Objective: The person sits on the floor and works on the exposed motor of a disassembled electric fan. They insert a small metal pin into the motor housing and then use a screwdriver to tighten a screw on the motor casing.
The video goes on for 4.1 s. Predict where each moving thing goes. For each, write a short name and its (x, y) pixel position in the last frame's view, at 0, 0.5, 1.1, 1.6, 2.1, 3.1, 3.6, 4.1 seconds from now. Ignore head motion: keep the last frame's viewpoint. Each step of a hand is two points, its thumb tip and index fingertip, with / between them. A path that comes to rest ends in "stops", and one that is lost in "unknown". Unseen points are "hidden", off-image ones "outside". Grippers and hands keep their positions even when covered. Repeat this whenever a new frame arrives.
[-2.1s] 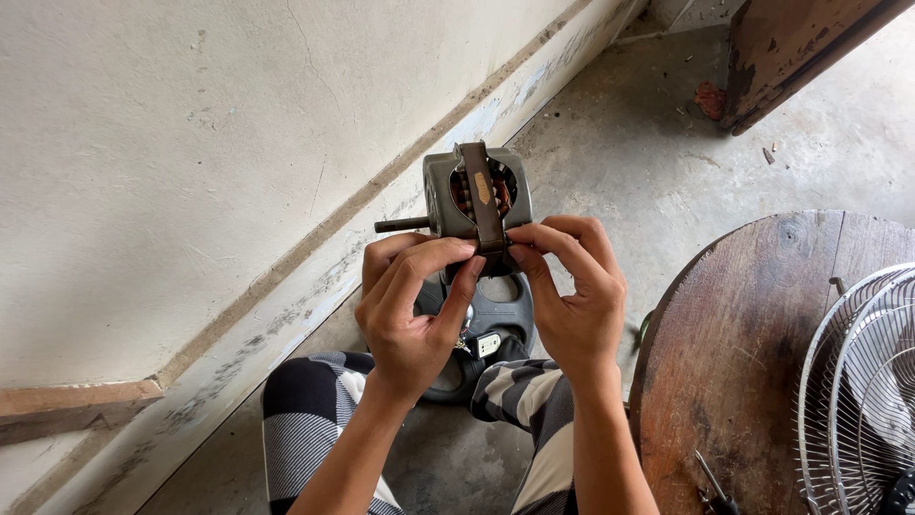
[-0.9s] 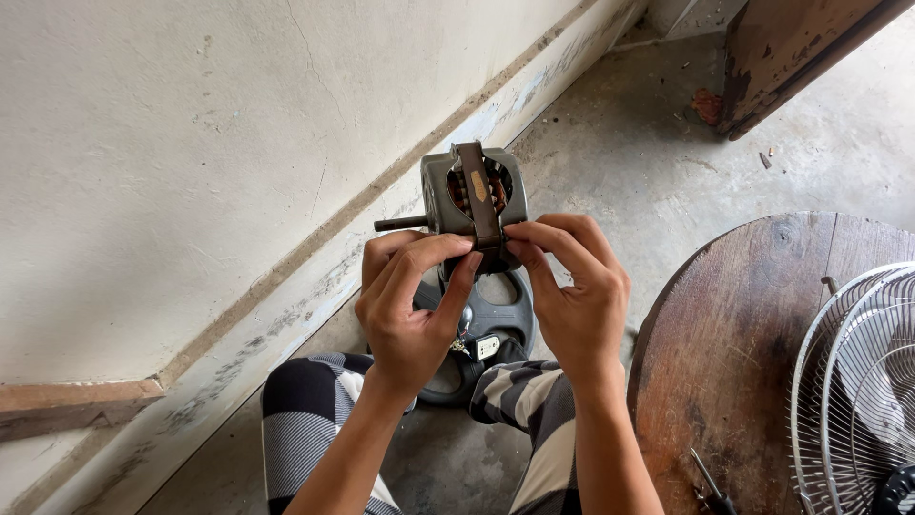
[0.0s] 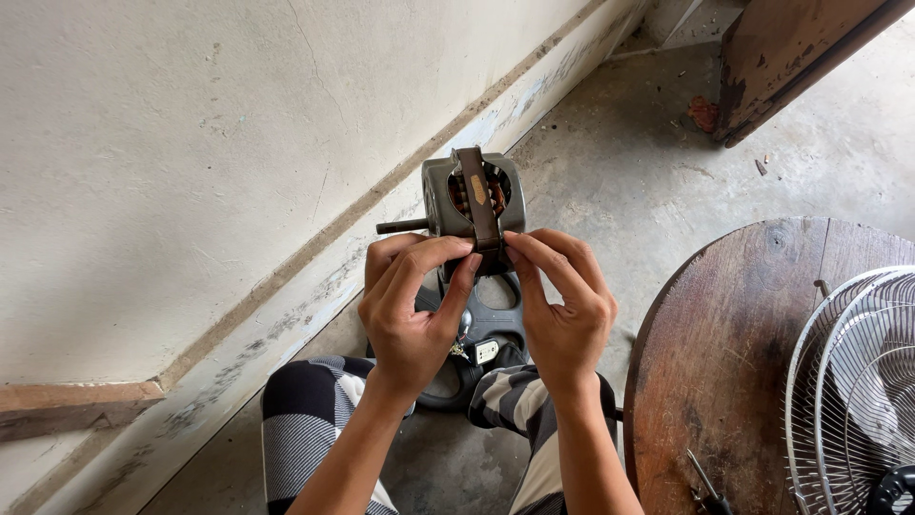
grey fan motor on its stand: (475, 202) (473, 200) (470, 200) (470, 202) (474, 202) (475, 202) (461, 220) (461, 220)
small metal screw: (503, 243) (509, 240) (518, 247) (522, 253) (523, 254) (529, 263) (628, 332) (768, 432)
left hand: (479, 260)/(466, 250) (476, 263)/(467, 253) (484, 262)/(472, 252) (477, 261)/(470, 253) (467, 262)/(459, 253) (474, 277)/(458, 264) (553, 346)/(544, 334) (689, 418)/(690, 398)
right hand: (514, 252)/(513, 233) (515, 248)/(520, 229) (521, 255)/(527, 237) (523, 261)/(529, 244) (522, 262)/(528, 245) (530, 272)/(539, 255) (628, 340)/(640, 328) (762, 442)/(783, 433)

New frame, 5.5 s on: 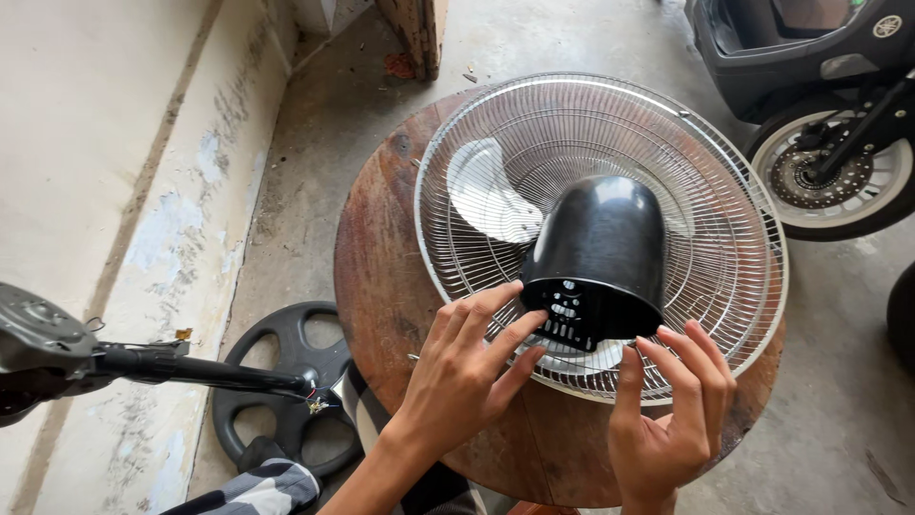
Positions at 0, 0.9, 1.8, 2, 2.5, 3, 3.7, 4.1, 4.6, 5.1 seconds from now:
small metal screw: (632, 343) (611, 340) (619, 337) (622, 340) (608, 355) (614, 353) (602, 345) (595, 341) hidden hidden
black plastic motor cover: (598, 260) (586, 257) (592, 257) (595, 255) (588, 258) (587, 260) (589, 250) (584, 255) stops
left hand: (538, 353)/(539, 312) (535, 347)/(521, 289) (532, 357)/(521, 298) (527, 359)/(519, 311) (532, 376)/(521, 344) (553, 390)/(537, 334) (547, 382)/(529, 337) (544, 380)/(532, 340) (543, 380)/(531, 346) (539, 370)/(526, 330)
right hand: (628, 347)/(646, 340) (609, 344)/(620, 334) (615, 342)/(625, 333) (620, 346)/(630, 334) (605, 361)/(615, 350) (613, 361)/(625, 345) (622, 332)/(631, 320) (599, 348)/(609, 332) (599, 336)/(605, 320) (596, 351)/(604, 334)

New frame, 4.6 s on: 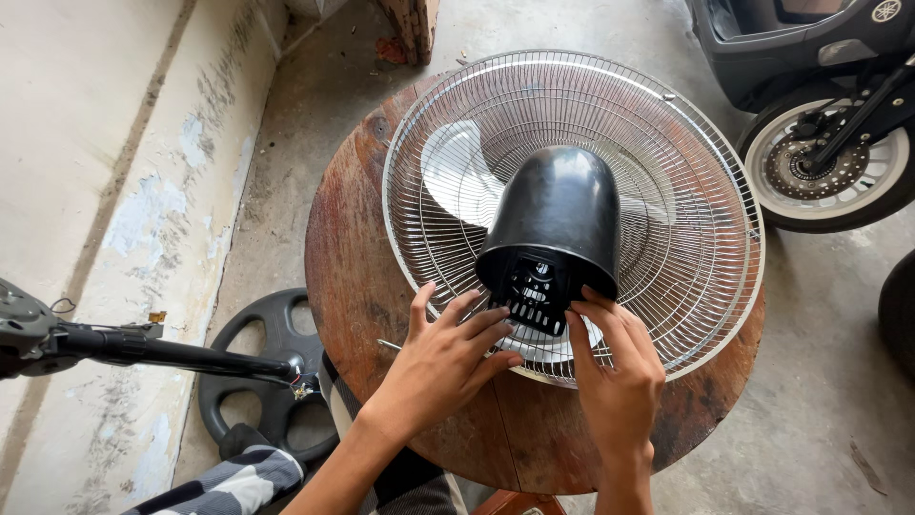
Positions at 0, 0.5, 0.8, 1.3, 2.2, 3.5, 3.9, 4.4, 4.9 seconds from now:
small metal screw: hidden hidden hidden hidden (576, 321) (571, 324) (573, 323) (567, 333) (425, 346)
left hand: (516, 362)/(506, 329) (510, 352)/(500, 312) (512, 348)/(506, 312) (515, 353)/(501, 310) (516, 351)/(498, 316) (517, 352)/(495, 306) (516, 353)/(494, 308) (507, 364)/(494, 310) (361, 395)/(346, 346)
right hand: (573, 318)/(580, 301) (570, 333)/(579, 316) (572, 324)/(581, 307) (569, 331)/(577, 314) (577, 330)/(588, 314) (572, 335)/(580, 319) (574, 333)/(582, 319) (567, 342)/(579, 330) (433, 352)/(431, 341)

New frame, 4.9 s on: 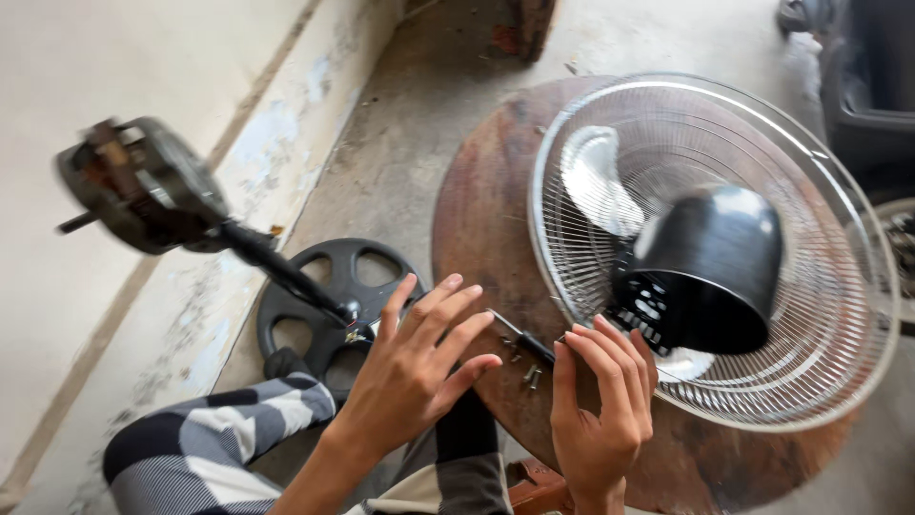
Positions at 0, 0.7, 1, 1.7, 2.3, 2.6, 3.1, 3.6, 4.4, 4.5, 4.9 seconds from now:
grey fan motor on its stand: (140, 186) (140, 186) (140, 186) (164, 191) stops
small metal screw: (560, 339) (301, 319) (233, 285) (192, 214) (194, 214) (189, 213) (185, 210) (182, 207) (185, 209) (182, 207) (175, 206)
left hand: (493, 366)/(485, 317) (182, 333)/(167, 316) (143, 292)/(126, 274) (152, 244)/(127, 227) (141, 237)/(122, 231) (141, 237)/(127, 227) (163, 235)/(133, 227) stops
right hand: (564, 346)/(572, 336) (310, 327)/(305, 310) (240, 291)/(235, 273) (199, 218)/(191, 201) (202, 221)/(196, 200) (200, 218)/(191, 199) (200, 215)/(184, 192) (195, 208)/(182, 190) (199, 212)/(184, 194) (198, 210)/(183, 191) (192, 209)/(172, 188)

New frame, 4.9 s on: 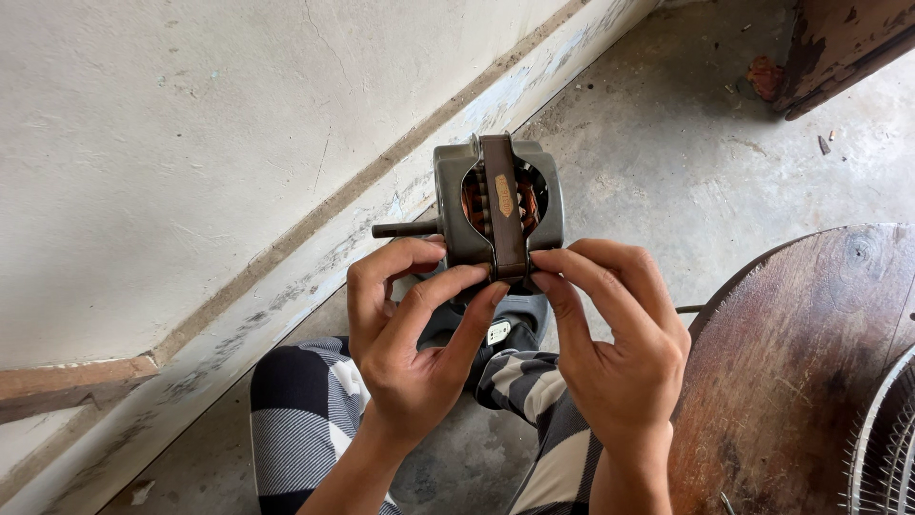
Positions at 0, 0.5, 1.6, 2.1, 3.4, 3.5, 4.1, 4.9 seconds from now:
left hand: (502, 293)/(481, 271) (503, 294)/(482, 272) (502, 293)/(484, 272) (499, 293)/(482, 272) (486, 282)/(480, 265) stops

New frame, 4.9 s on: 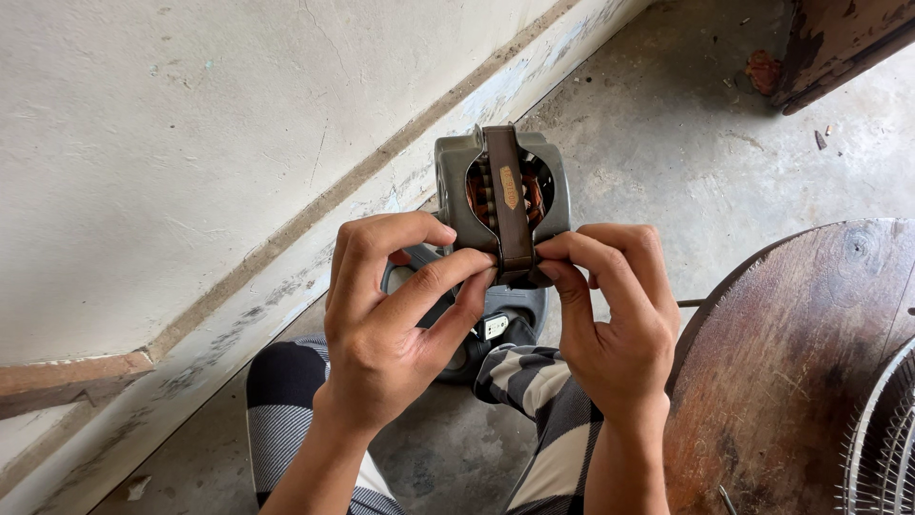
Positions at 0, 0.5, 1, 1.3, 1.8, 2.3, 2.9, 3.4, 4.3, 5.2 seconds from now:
left hand: (489, 276)/(483, 260) (490, 278)/(484, 262) (488, 275)/(485, 261) (488, 278)/(483, 262) (490, 283)/(481, 266) (489, 282)/(484, 263) (491, 298)/(488, 280) (492, 299)/(484, 273) (489, 319)/(485, 273) (489, 320)/(486, 272)

